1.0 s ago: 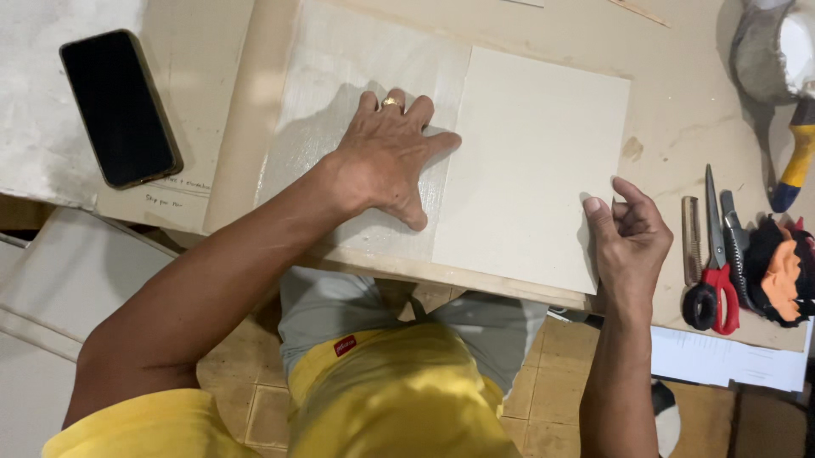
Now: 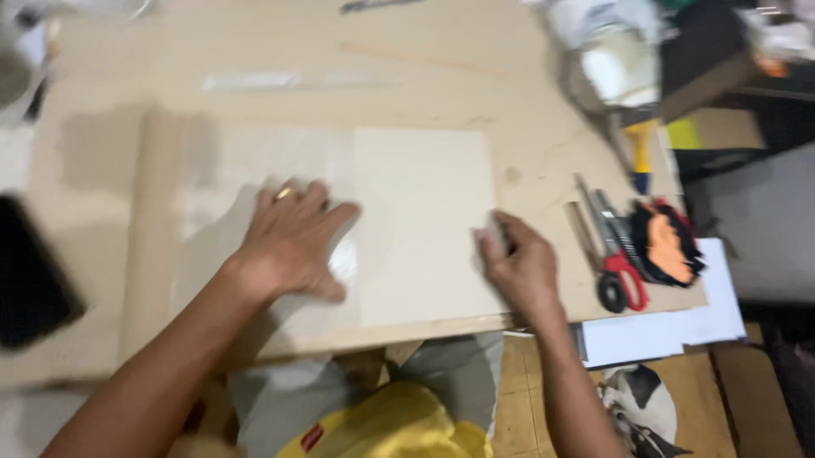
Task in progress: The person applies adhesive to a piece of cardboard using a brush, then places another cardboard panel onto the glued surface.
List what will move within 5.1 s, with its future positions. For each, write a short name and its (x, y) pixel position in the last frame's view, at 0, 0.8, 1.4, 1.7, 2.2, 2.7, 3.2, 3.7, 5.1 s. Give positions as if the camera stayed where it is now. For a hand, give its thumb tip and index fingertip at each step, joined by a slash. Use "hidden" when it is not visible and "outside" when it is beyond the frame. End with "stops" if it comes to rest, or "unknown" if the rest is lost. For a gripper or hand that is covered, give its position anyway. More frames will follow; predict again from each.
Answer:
black smartphone: (28, 274) (28, 274) (28, 274) (28, 274) (12, 239) (63, 275) stops
left hand: (342, 302)/(357, 218) (331, 300)/(337, 211) (201, 275)/(167, 227) (136, 292)/(97, 247) (39, 248)/outside outside outside outside outside
right hand: (481, 235)/(495, 213) (540, 226)/(535, 220) (464, 246)/(481, 201) (417, 262)/(432, 212) (429, 251)/(443, 212) (446, 220)/(451, 181) (157, 240)/(170, 239) (104, 302)/(7, 301) (65, 296)/outside

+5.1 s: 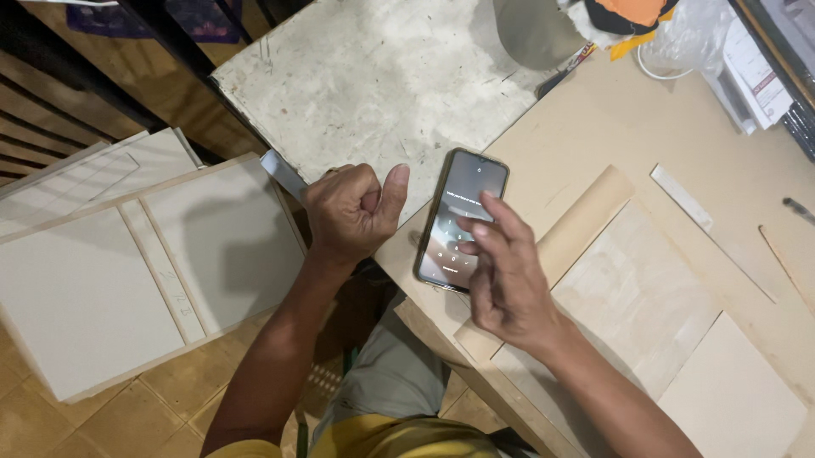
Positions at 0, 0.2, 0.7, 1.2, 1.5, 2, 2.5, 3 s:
right hand: (480, 260)/(476, 221) (469, 258)/(460, 222) (482, 262)/(476, 222) (463, 245)/(453, 201) (485, 250)/(480, 204) (472, 233)/(461, 188) (496, 242)/(489, 194) (490, 281)/(476, 243)

